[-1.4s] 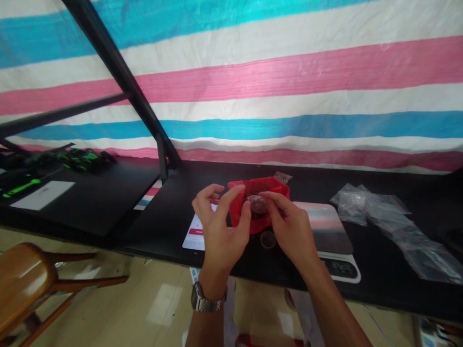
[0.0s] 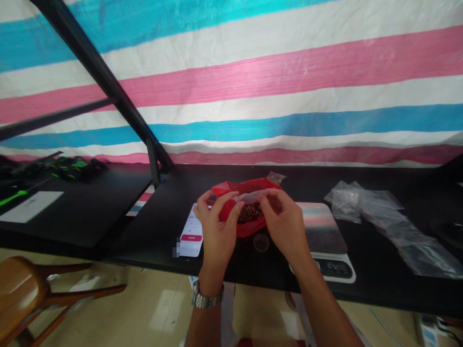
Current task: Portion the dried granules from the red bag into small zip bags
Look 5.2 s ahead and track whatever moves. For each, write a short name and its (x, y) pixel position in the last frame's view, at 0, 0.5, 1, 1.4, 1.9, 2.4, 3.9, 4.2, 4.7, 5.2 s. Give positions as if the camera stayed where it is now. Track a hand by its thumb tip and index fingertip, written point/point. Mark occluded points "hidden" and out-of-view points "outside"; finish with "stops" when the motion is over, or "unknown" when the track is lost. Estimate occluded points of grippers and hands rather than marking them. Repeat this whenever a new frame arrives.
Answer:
small clear zip bag: (250, 197) (361, 192) (410, 221) (433, 257) hidden hidden hidden hidden hidden hidden
small clear zip bag: (276, 177) (276, 177) (276, 177) (276, 177) (276, 177) (275, 176) (282, 196) (269, 201) (270, 204) (272, 200)
left hand: (238, 202)/(236, 195) (229, 201)/(227, 194) (227, 198)/(224, 192) (223, 199)/(220, 192) (223, 198)/(219, 191) (228, 201)/(225, 188) (287, 200)/(283, 207) (284, 202)/(277, 210) (280, 206)/(280, 219) (275, 207)/(281, 215)
right hand: (261, 197)/(259, 197) (372, 195)/(372, 193) (425, 197)/(411, 188) (439, 270)/(431, 269) (395, 256)/(379, 250) (270, 175)/(262, 174) (305, 188)/(302, 184) (286, 204)/(282, 203) (285, 208)/(283, 217) (300, 186)/(293, 187)

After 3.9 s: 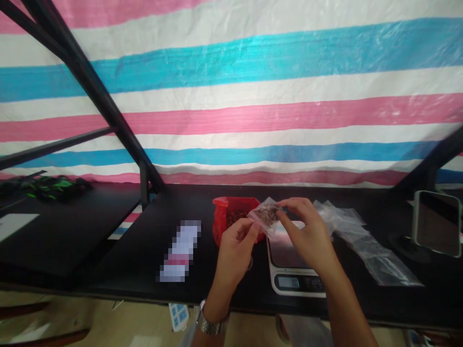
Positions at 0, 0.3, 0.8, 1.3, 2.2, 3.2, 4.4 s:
small clear zip bag: (265, 216) (253, 221) (255, 223) (256, 219) (246, 209) (240, 214) (237, 216)
left hand: (264, 221)/(263, 227) (261, 223)/(257, 230) (259, 226)/(260, 237) (255, 227)/(260, 235) (214, 222)/(218, 224) (226, 227)/(225, 213) (220, 217)/(223, 215)
right hand: (279, 210)/(278, 206) (263, 224)/(260, 223) (264, 228)/(262, 236) (274, 209)/(271, 208) (250, 212)/(249, 203) (243, 212)/(242, 205) (247, 213)/(245, 216)

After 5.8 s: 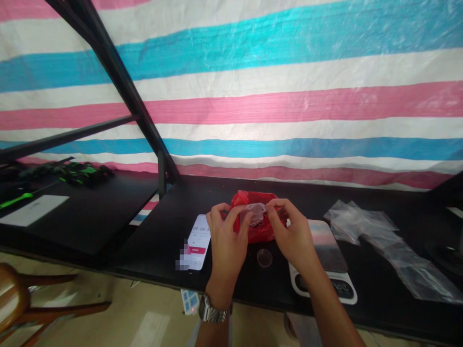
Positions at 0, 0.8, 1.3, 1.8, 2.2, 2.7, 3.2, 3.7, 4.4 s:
small clear zip bag: (254, 213) (324, 205) (365, 220) (361, 217) hidden hidden hidden hidden hidden
left hand: (247, 215)/(246, 207) (248, 213)/(247, 206) (240, 212)/(240, 208) (240, 213)/(241, 211) (242, 217)/(230, 200) (240, 216)/(229, 197) unknown
right hand: (269, 207)/(265, 208) (345, 192)/(346, 197) (382, 215)/(384, 211) (355, 220)/(348, 214) (372, 206)/(362, 197) (287, 210)/(275, 208) (283, 205)/(272, 203) (376, 208)/(369, 202) (351, 302)/(333, 281)

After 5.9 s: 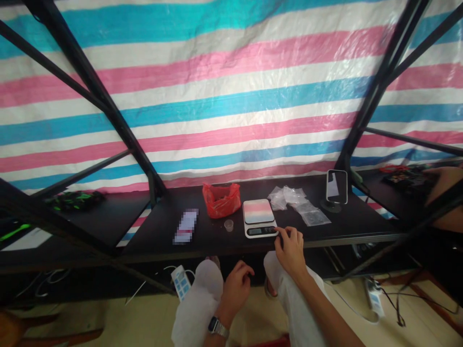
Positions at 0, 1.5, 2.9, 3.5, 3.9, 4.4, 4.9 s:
small clear zip bag: hidden hidden (286, 200) (269, 215) (261, 213) (250, 223) (249, 224)
left hand: (244, 278)/(254, 276) (248, 274)/(259, 273) (258, 249)/(261, 241) (279, 221)/(271, 204) (269, 218)/(263, 203) (258, 224)/(251, 208) (252, 227)/(250, 214)
right hand: (279, 236)/(274, 228) (281, 232)/(272, 228) (286, 200)/(285, 201) (267, 209)/(270, 212) (257, 206)/(263, 205) (251, 215)/(254, 210) (249, 218)/(249, 212)

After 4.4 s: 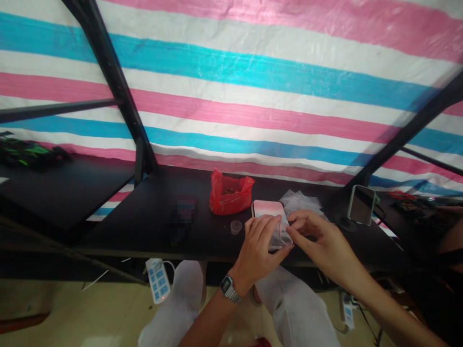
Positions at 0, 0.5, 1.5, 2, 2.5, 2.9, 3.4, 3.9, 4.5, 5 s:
red plastic bag of granules: (231, 194) (231, 194) (223, 194) (223, 196) (223, 194) (221, 194) (215, 192) (220, 191) stops
small clear zip bag: (280, 236) (276, 237) (226, 216) (232, 212) (240, 214) (237, 214) (234, 214) (220, 205) (217, 205) (214, 208)
small clear measuring cup: (236, 227) (236, 227) (236, 227) (236, 227) (236, 227) (236, 227) (236, 227) (236, 227) (239, 188) (234, 190)
left hand: (288, 239)/(282, 216) (282, 242)/(281, 225) (229, 213)/(222, 201) (234, 212)/(229, 199) (237, 211)/(239, 205) (241, 212)/(241, 208) (240, 214)/(232, 201) (226, 204)/(217, 192) (224, 205)/(215, 195) (220, 205)/(213, 198)
right hand: (285, 228)/(287, 221) (277, 229)/(274, 218) (226, 198)/(224, 197) (227, 196)/(225, 196) (229, 193)/(228, 196) (228, 195)/(227, 197) (230, 185)/(227, 185) (232, 180)/(231, 183) (237, 194)/(232, 188) (239, 191)/(237, 193)

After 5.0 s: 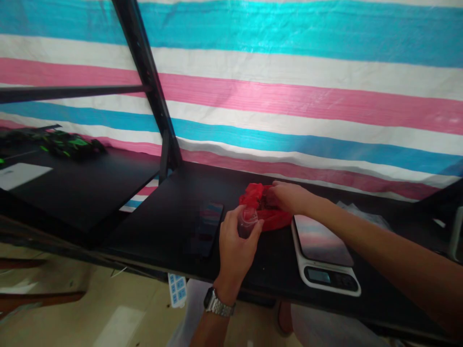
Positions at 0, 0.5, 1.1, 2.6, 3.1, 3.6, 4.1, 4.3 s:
small clear zip bag: (248, 221) (250, 219) (247, 217) (258, 221) (249, 222) (246, 223) (244, 222) (253, 224)
small clear measuring cup: (269, 198) (268, 201) (266, 205) (264, 207) (269, 198) (264, 204) (269, 202) (272, 200)
left hand: (257, 219)/(247, 207) (260, 218)/(249, 206) (258, 216)/(247, 205) (266, 221)/(257, 202) (259, 219)/(246, 201) (257, 220)/(243, 205) (256, 219)/(237, 207) (260, 222)/(249, 207)

